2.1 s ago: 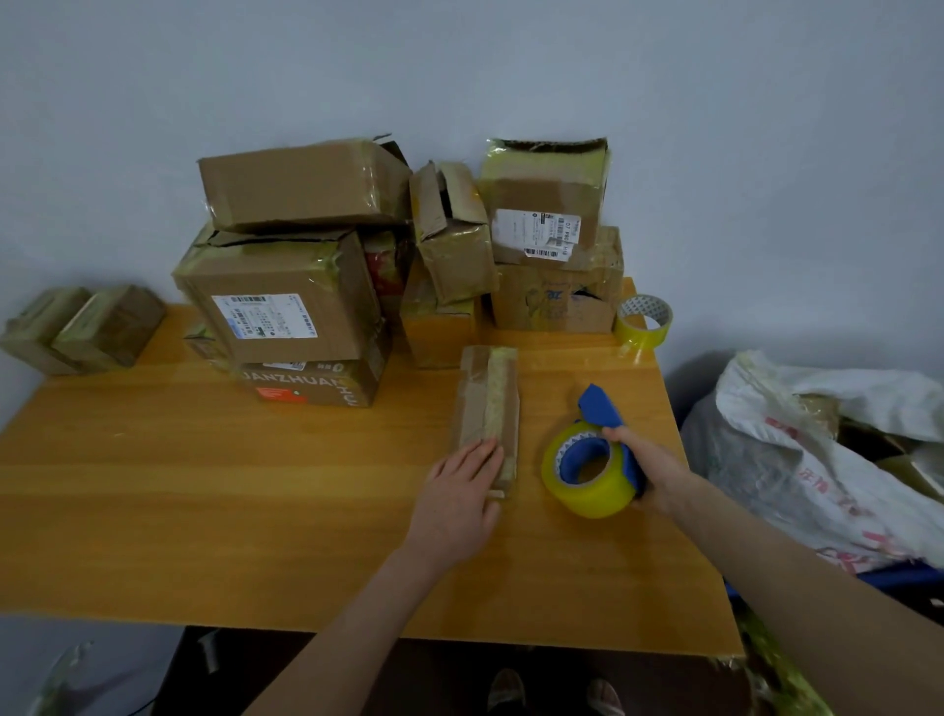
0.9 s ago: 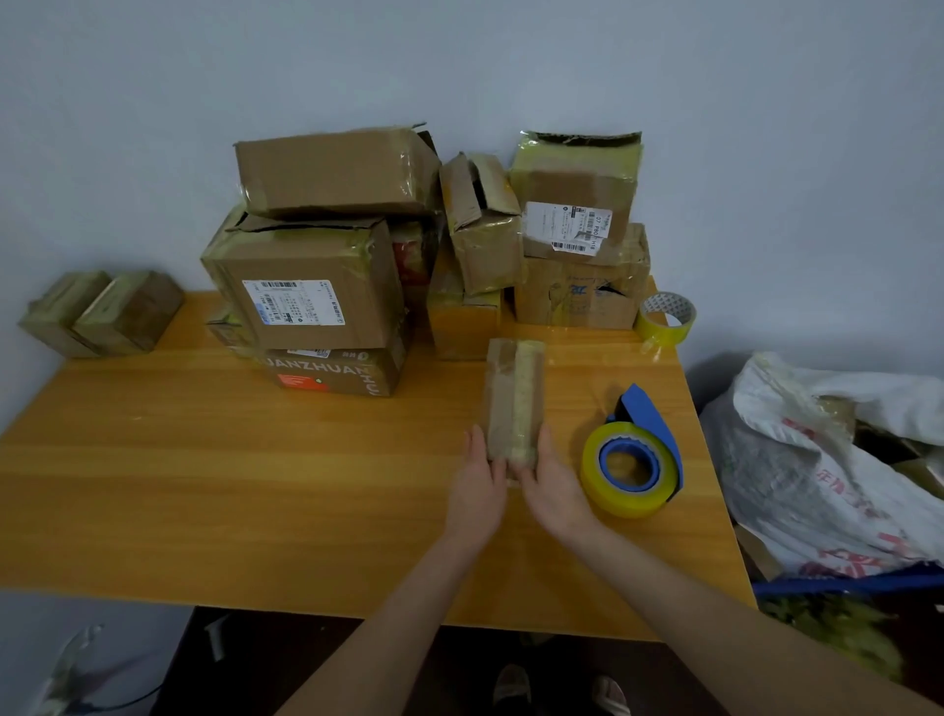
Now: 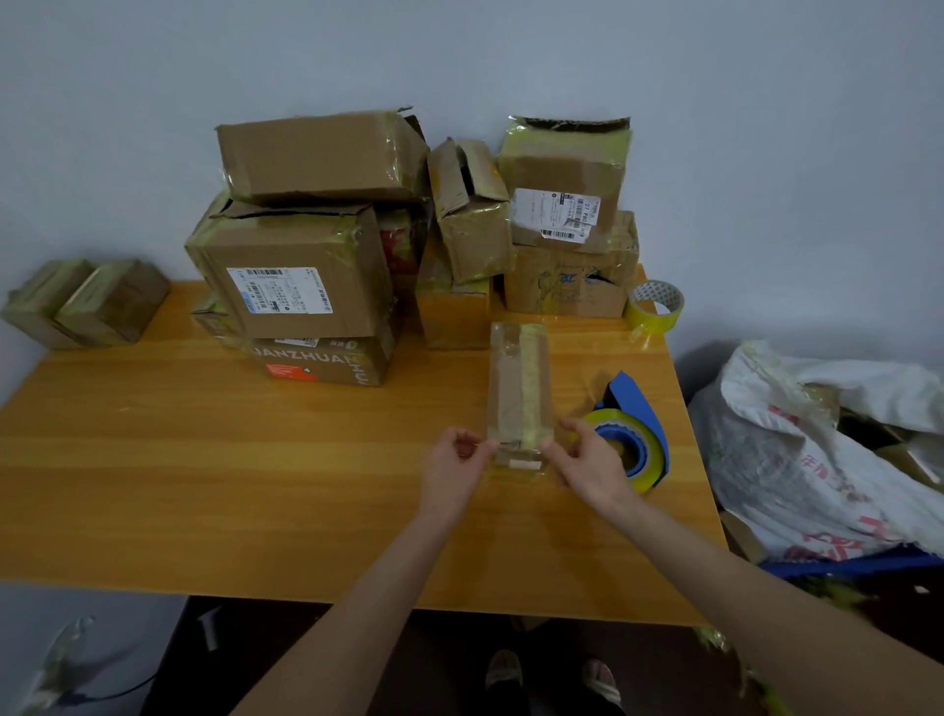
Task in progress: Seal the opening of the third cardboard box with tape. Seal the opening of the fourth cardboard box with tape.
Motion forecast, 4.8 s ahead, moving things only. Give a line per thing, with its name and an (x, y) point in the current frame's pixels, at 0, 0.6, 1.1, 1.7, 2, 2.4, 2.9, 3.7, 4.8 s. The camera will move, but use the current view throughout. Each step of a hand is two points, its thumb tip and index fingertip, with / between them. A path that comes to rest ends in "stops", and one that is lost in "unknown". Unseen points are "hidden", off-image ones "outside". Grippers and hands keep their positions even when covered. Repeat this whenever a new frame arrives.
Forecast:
narrow cardboard box with yellowish tape: (519, 396) (517, 390) (516, 392) (512, 392) (477, 405) (327, 430) (313, 424) stops
small cardboard box with printed flaps: (470, 210) (470, 210) (470, 210) (470, 210) (470, 210) (470, 210) (470, 210) (482, 188) (469, 205)
left hand: (496, 440)/(483, 442) (510, 454)/(482, 416) (508, 432)/(480, 399) (491, 408)/(458, 375) (459, 409)/(439, 404) (299, 440)/(285, 438) (381, 295)/(361, 281) (459, 214)/(446, 203) (438, 333)/(439, 281)
right hand: (539, 436)/(561, 416) (523, 451)/(539, 411) (525, 440)/(540, 413) (522, 409)/(564, 388) (478, 431)/(501, 405) (328, 462)/(340, 429) (458, 277)/(476, 260) (471, 225)/(522, 215) (462, 220)/(481, 176)

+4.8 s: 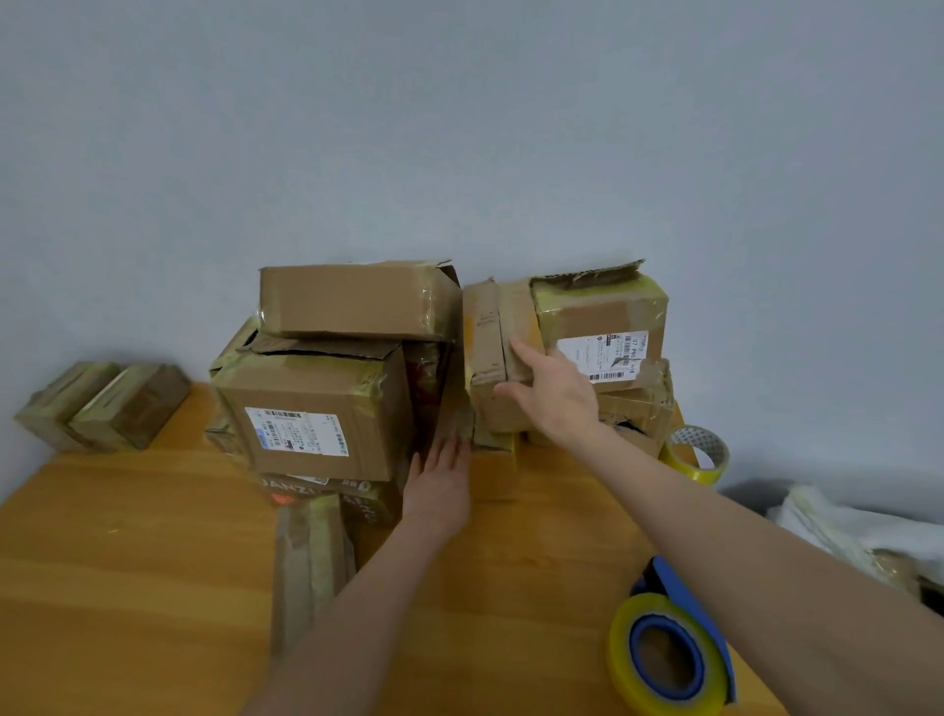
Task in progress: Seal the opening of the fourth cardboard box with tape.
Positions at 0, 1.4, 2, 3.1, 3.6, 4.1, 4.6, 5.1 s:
small cardboard box with printed flaps: (500, 354) (534, 540) (548, 609) (536, 624) (536, 623) (538, 631) (558, 659) (535, 668)
blue tape dispenser with yellow roll: (671, 645) (671, 645) (671, 645) (671, 645) (669, 644) (676, 641) (577, 581) (576, 586)
left hand: (458, 484)/(463, 426) (501, 520)/(509, 480) (514, 662)/(521, 540) (488, 636)/(500, 563) (487, 638)/(499, 568) (486, 638)/(498, 566) (521, 660)/(520, 585) (469, 526)/(483, 561)
right hand: (494, 379)/(515, 332) (569, 523)/(600, 489) (573, 615)/(613, 626) (582, 632)/(605, 571) (686, 676)/(713, 682) (662, 616)/(674, 611) (589, 613)/(587, 535) (596, 624)/(586, 545)

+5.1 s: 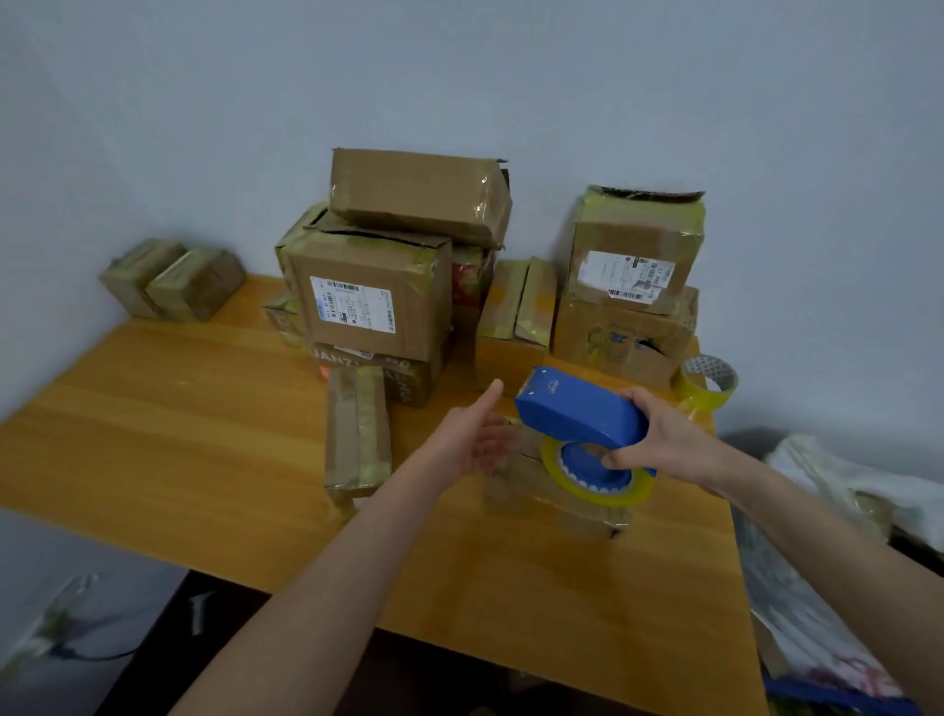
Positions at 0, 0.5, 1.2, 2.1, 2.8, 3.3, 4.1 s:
small cardboard box with printed flaps: (543, 480) (543, 480) (543, 480) (566, 488) (561, 479) (564, 475) (554, 472)
blue tape dispenser with yellow roll: (588, 434) (577, 436) (599, 443) (610, 447) (649, 465) (673, 471) (694, 502)
left hand: (503, 382)/(508, 421) (494, 416)/(501, 417) (478, 435)/(477, 450) (535, 498)/(522, 433) (548, 469)/(545, 425) (550, 476)/(540, 424) (585, 506)/(572, 445)
right hand: (600, 466)/(600, 410) (582, 459)/(579, 396) (599, 467)/(585, 401) (600, 469)/(588, 405) (616, 486)/(629, 427) (646, 487)/(628, 416) (662, 520)/(645, 447)

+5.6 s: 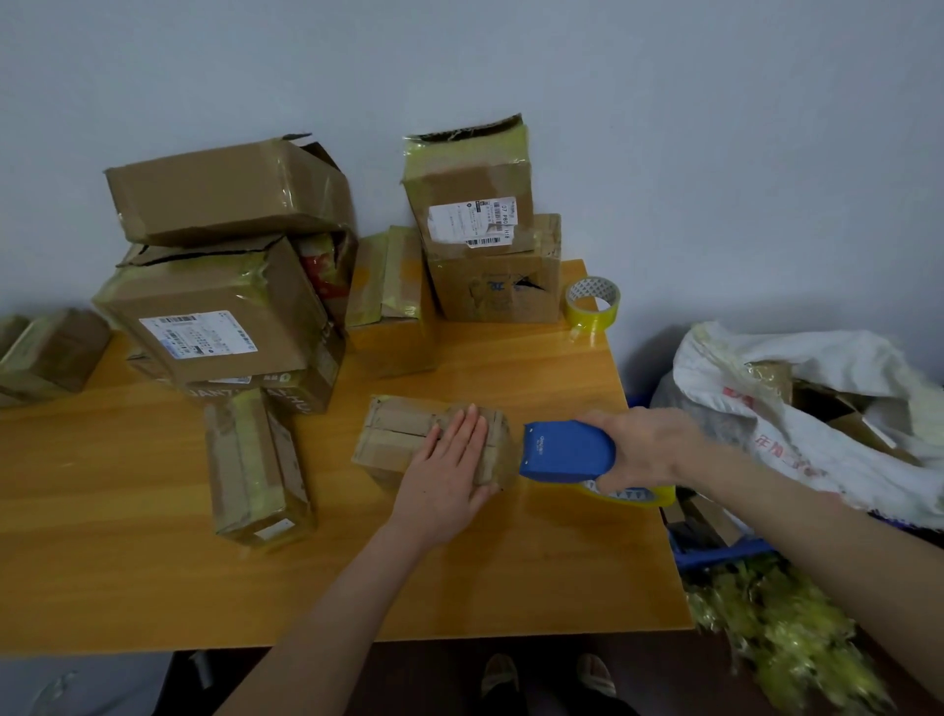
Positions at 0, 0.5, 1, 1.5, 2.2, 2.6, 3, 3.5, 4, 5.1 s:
small cardboard box with printed flaps: (432, 446) (426, 446) (433, 436) (466, 438) (460, 438) (460, 438) (460, 438) (460, 438) (460, 438) (428, 423)
blue tape dispenser with yellow roll: (587, 461) (582, 465) (562, 400) (553, 387) (524, 387) (521, 441) (580, 473) (585, 469) (561, 471) (534, 464)
left hand: (501, 480)/(481, 413) (499, 483)/(482, 416) (486, 470)/(472, 403) (473, 500)/(488, 423) (445, 361)/(475, 387) (446, 418)/(449, 432) (395, 450)/(399, 465) (402, 453)/(405, 470) (431, 465)/(436, 470) (437, 511)/(438, 433)
right hand: (589, 479)/(565, 417) (564, 477)/(547, 429) (539, 397)/(563, 365) (553, 407)/(550, 357) (555, 416)/(515, 334) (532, 467)/(500, 393) (592, 494)/(553, 414) (595, 492)/(566, 419) (576, 502)/(548, 431) (541, 489)/(520, 418)

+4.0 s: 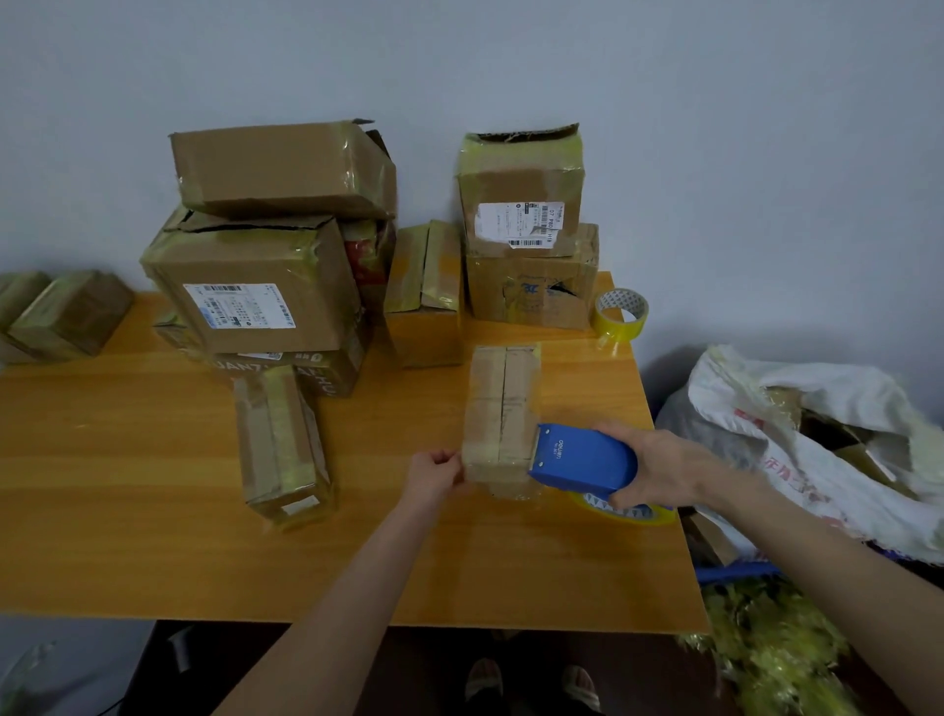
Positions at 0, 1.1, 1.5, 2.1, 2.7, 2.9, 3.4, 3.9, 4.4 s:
small cardboard box with printed flaps: (501, 419) (471, 411) stops
blue tape dispenser with yellow roll: (597, 469) (574, 460) (604, 460) (570, 460) (580, 438) (560, 443) (563, 448) (578, 450) (578, 450)
left hand: (461, 455)/(466, 461) (466, 500)/(476, 423) (469, 494)/(479, 420) (469, 494)/(481, 420) (494, 497)/(484, 418) (497, 494)/(483, 418) (496, 467)/(475, 415) (475, 448)/(465, 413) (436, 439)/(428, 434)
right hand: (608, 501)/(582, 431) (576, 485)/(557, 415) (611, 485)/(586, 417) (566, 478)/(545, 431) (561, 420)/(576, 409) (561, 420)/(569, 421) (576, 414)/(585, 429) (478, 462)/(481, 415) (503, 434)/(519, 416)

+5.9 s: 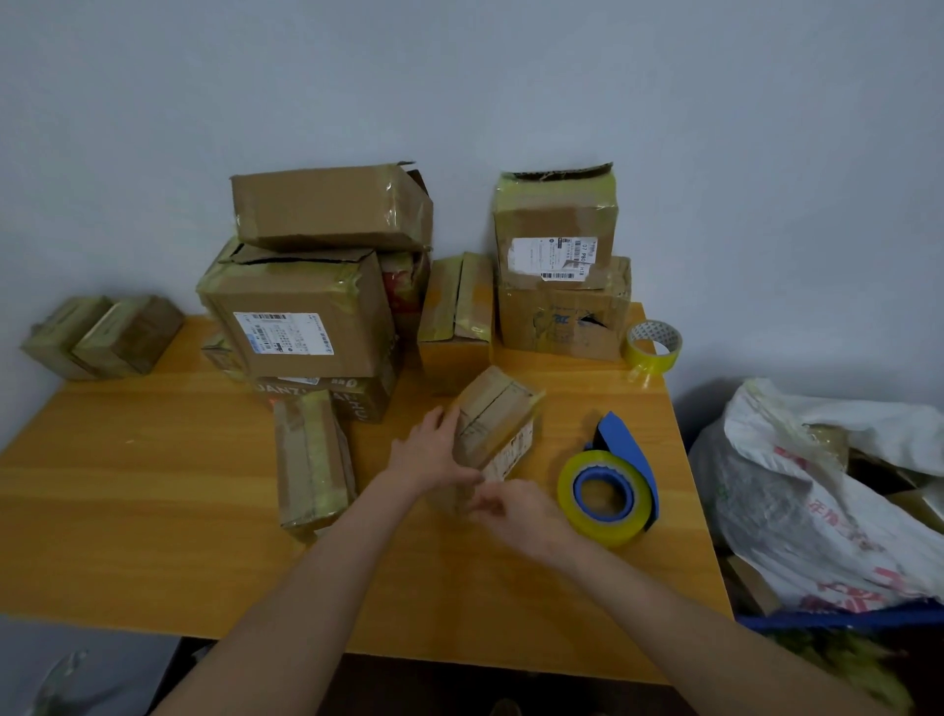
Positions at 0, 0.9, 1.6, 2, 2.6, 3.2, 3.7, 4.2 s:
small cardboard box with printed flaps: (491, 431) (518, 456) (515, 448) (519, 450) (529, 460) stops
blue tape dispenser with yellow roll: (608, 486) (608, 486) (601, 494) (620, 486) (629, 439) (606, 462) (650, 488) (640, 499)
left hand: (485, 470)/(457, 399) (542, 497)/(497, 427) (513, 502)/(529, 437) (513, 502)/(528, 436) (519, 379)/(542, 407) (523, 437)/(529, 440) (460, 464)/(463, 471) (471, 477)/(473, 487)
right hand: (473, 509)/(464, 496) (560, 457)/(574, 441) (605, 495)/(624, 484) (604, 484)/(628, 459) (651, 473)/(615, 403) (627, 492)/(599, 423) (667, 507)/(632, 447) (657, 528)/(620, 460)

